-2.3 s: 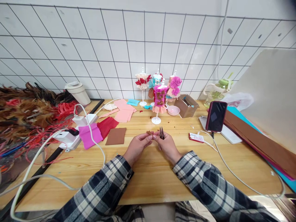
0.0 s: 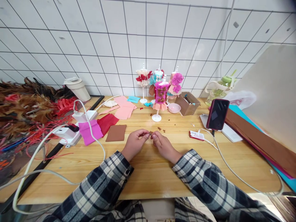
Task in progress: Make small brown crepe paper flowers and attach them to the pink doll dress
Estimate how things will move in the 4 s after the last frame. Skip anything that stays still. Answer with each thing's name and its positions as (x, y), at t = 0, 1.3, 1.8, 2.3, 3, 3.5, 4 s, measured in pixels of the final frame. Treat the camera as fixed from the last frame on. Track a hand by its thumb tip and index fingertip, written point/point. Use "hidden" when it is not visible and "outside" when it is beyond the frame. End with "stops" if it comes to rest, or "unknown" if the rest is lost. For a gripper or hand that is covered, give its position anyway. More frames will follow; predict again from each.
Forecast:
small dark thread snips: (153, 135) (153, 136) (153, 137) (165, 132) (175, 139) stops
right hand: (153, 136)/(152, 139) (153, 134)/(154, 141) (154, 133)/(153, 140) (159, 131)/(157, 130) (154, 135)/(154, 136) (154, 135)/(154, 135) (154, 133)/(154, 134)

